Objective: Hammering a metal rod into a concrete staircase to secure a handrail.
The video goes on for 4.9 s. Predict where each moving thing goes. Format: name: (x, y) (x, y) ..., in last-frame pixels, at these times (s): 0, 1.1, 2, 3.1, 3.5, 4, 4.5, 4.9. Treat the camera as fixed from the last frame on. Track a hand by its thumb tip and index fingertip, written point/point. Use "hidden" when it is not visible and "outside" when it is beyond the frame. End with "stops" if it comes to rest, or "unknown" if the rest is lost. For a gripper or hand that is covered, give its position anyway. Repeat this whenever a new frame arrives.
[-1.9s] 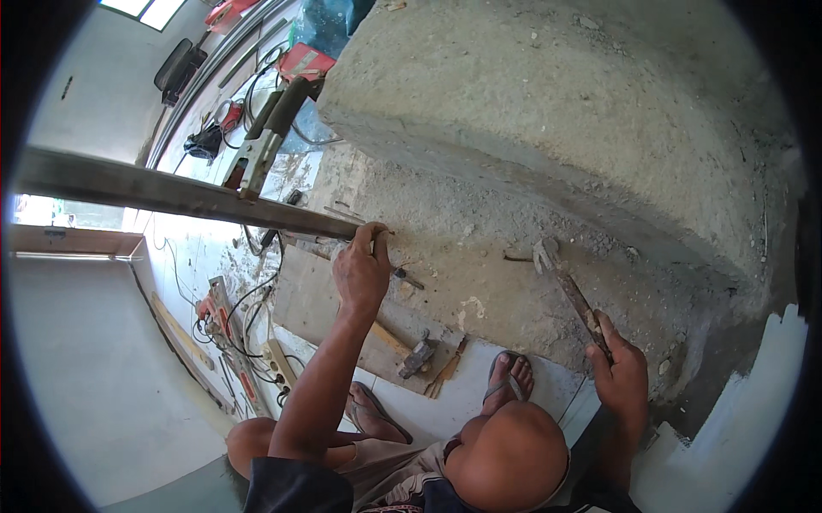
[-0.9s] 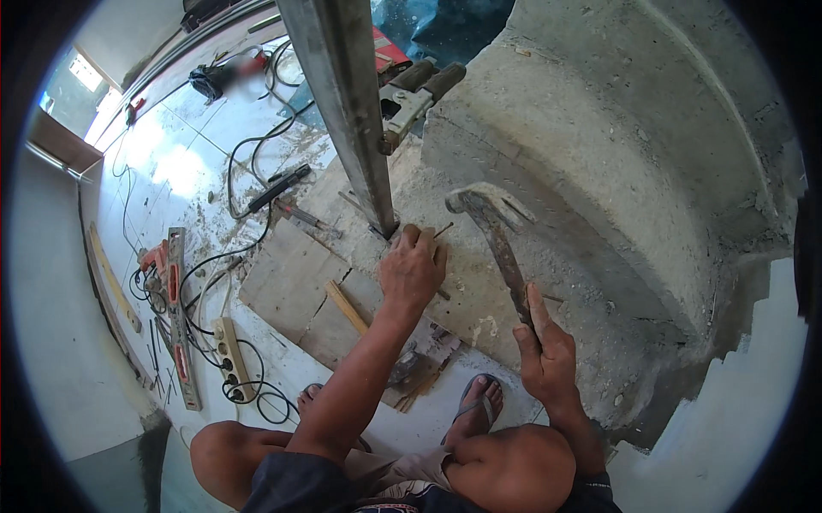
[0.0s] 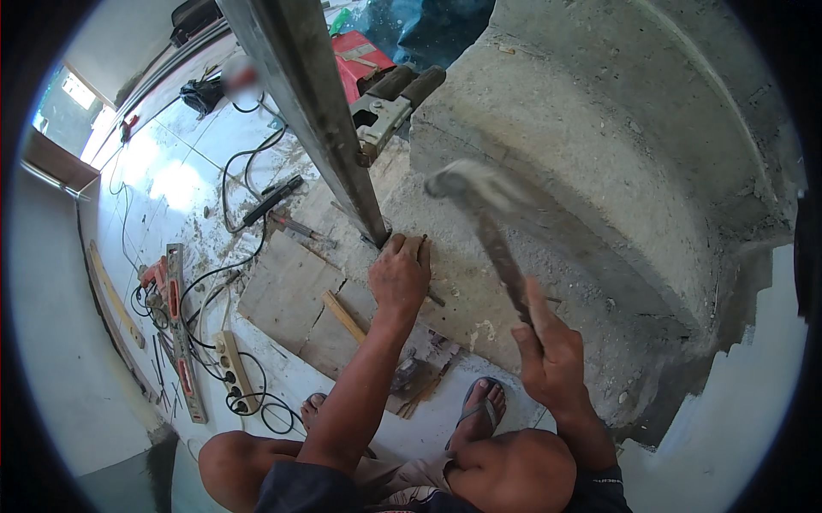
claw hammer: (498, 250) (609, 186) (545, 222) (597, 178) (548, 257) (537, 326) stops
thin metal rod (long nail): (423, 242) (423, 241) (393, 253) (393, 253) (393, 253) (420, 242) stops
left hand: (427, 243)/(420, 243) (415, 249)/(414, 251) (193, 208)/(223, 190) (187, 207)/(216, 186) (235, 212)/(251, 201) (426, 244)/(413, 241) (424, 237)/(404, 245) (420, 235)/(400, 242)
right hand: (508, 330)/(520, 279) (556, 321)/(590, 257) (551, 311)/(573, 259) (568, 311)/(622, 251) (545, 341)/(580, 297) (533, 377)/(545, 353) (536, 370)/(546, 343) (536, 370)/(545, 342)

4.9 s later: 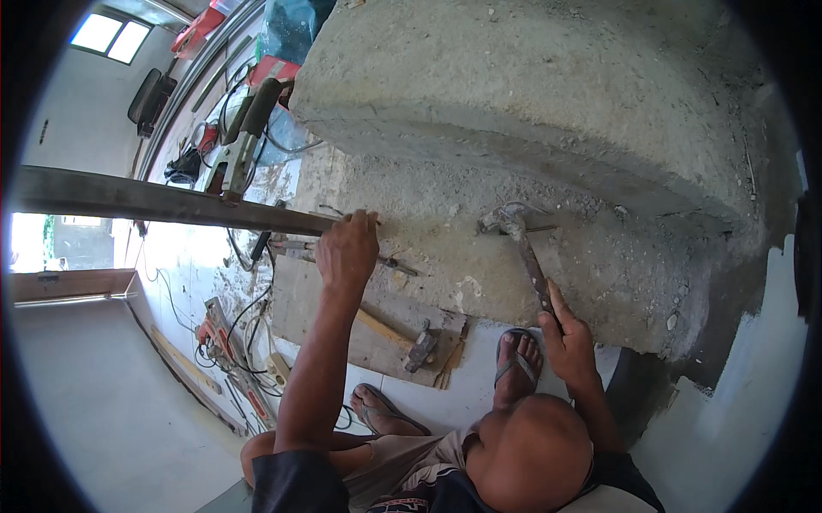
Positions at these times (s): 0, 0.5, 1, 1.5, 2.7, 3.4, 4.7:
claw hammer: (532, 265) (535, 259) (530, 259) (531, 258) (559, 235) (558, 246) (544, 254)
left hand: (373, 214)/(361, 227) (377, 211)/(363, 222) (368, 225)/(358, 232) (365, 217)/(363, 221) (404, 204)/(401, 197) (389, 217)/(390, 213) (375, 208)/(365, 214)
right hand: (544, 316)/(551, 280) (547, 313)/(554, 279) (545, 317)/(555, 279) (545, 314)/(552, 281) (576, 276)/(578, 282) (571, 284)/(572, 291) (549, 303)/(550, 278)

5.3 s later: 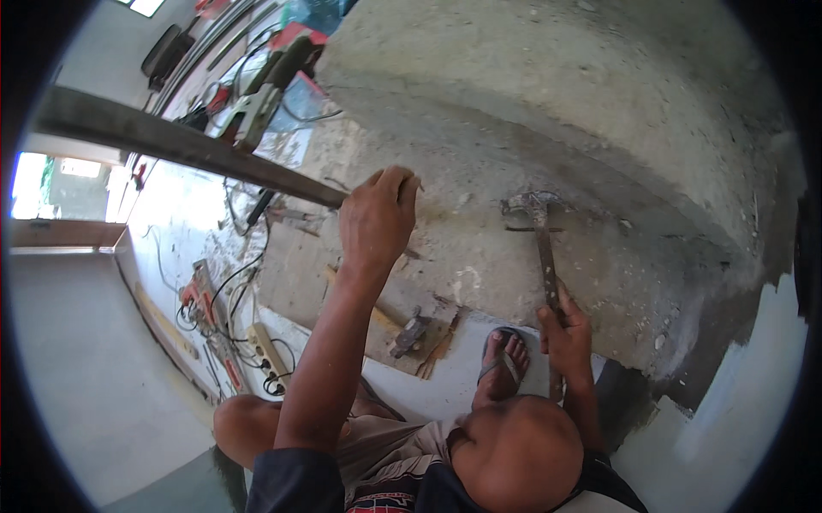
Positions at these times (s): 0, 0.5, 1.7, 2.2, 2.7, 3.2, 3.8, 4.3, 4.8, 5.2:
claw hammer: (546, 256) (597, 272) (594, 269) (594, 269) (596, 267) (595, 268) (598, 268) (525, 242) (400, 244) (393, 232)
thin metal rod (long nail): (420, 187) (484, 205) (461, 274) (312, 288) (353, 242) (377, 244) (354, 221) (362, 218) (365, 218) (369, 219)
left hand: (413, 178)/(404, 183) (482, 199)/(478, 190) (464, 281)/(464, 267) (354, 255)/(354, 251) (365, 242)/(363, 236) (366, 252)/(364, 245) (360, 224)/(359, 220) (366, 225)/(367, 219) stops
right hand: (540, 310)/(547, 282) (573, 321)/(592, 294) (577, 310)/(585, 293) (582, 307)/(581, 304) (584, 306)/(583, 306) (584, 306)/(582, 309) (583, 308)/(582, 307) (531, 312)/(550, 271) (455, 311)/(430, 261) (441, 307)/(428, 252)

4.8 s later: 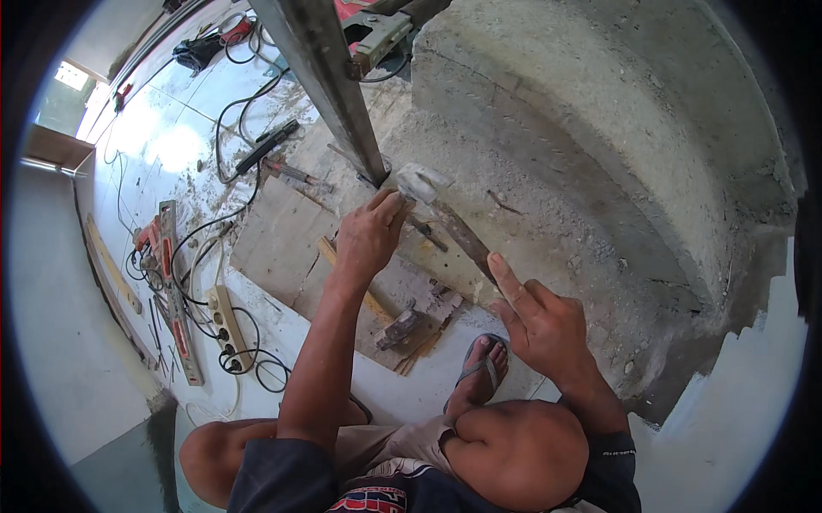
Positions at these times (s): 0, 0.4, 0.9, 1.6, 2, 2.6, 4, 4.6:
claw hammer: (462, 235) (482, 222) (472, 234) (500, 216) (497, 230) (530, 244) (588, 208) (570, 256)
thin metal rod (long nail): (399, 198) (406, 199) (405, 198) (406, 202) (404, 189) (405, 214) (409, 209) (413, 215)
left hand: (406, 212)/(402, 208) (405, 209)/(403, 204) (404, 209)/(402, 203) (404, 208)/(404, 199) (412, 199)/(400, 202) (414, 216)/(412, 209) (417, 217)/(414, 210) (432, 232)/(411, 208)
right hand: (498, 312)/(500, 259) (505, 306)/(528, 250) (506, 306)/(518, 255) (518, 307)/(532, 250) (511, 314)/(532, 263) (527, 319)/(548, 272) (542, 323)/(576, 276) (535, 318)/(552, 278)

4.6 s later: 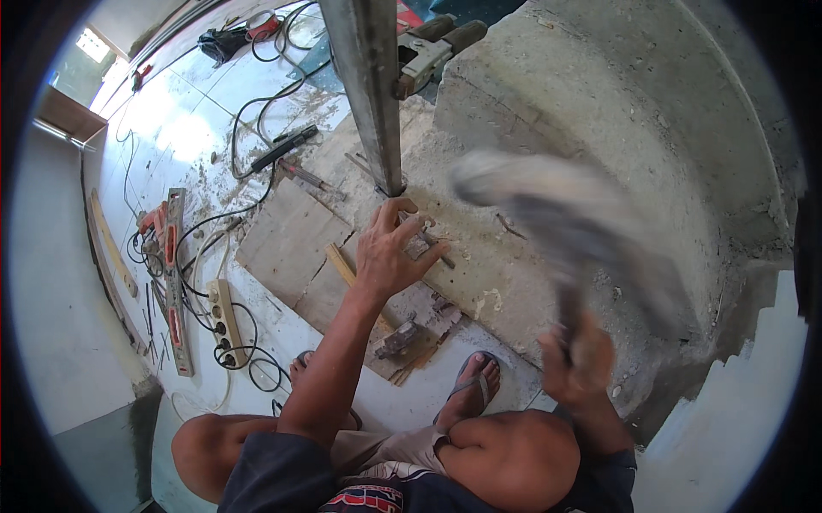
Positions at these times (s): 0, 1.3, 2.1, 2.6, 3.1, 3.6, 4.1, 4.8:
claw hammer: (572, 276) (564, 314) (564, 312) (566, 310) (570, 307) (572, 306) (580, 308) (598, 319)
thin metal rod (long nail): (426, 230) hidden (499, 272) (477, 259) (342, 206) (292, 209) (241, 235) (356, 183)
left hand: (443, 247)/(425, 222) (508, 280)/(500, 273) (507, 282)/(502, 272) (479, 255)/(475, 248) (319, 198)/(323, 195) (290, 191)/(292, 192) (245, 229)/(244, 226) (350, 182)/(359, 179)
right hand: (536, 332)/(556, 294) (545, 363)/(567, 337) (558, 353)/(572, 336) (561, 353)/(572, 334) (563, 353)/(576, 337) (568, 351)/(581, 331) (582, 353)/(586, 331) (597, 360)/(607, 347)

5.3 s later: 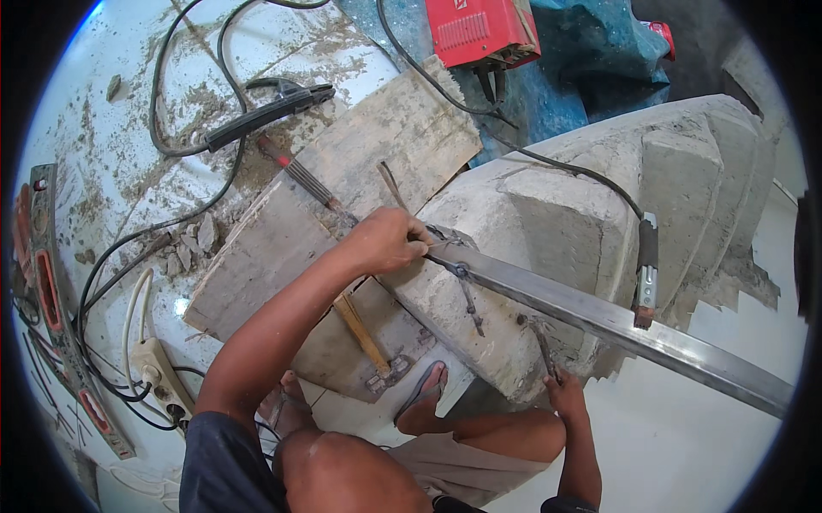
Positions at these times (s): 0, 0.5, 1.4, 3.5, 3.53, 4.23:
claw hammer: (546, 353) (511, 393) (446, 322) (401, 347) (398, 349) (411, 331)
left hand: (422, 252)/(424, 247) (434, 246)/(428, 246) (436, 241)/(430, 242) (446, 244)/(435, 250) stops
right hand: (546, 380)/(551, 368) (531, 428)/(542, 416) (491, 376)/(479, 343) (502, 399)/(445, 355) (500, 399)/(444, 356) (502, 391)/(447, 350)

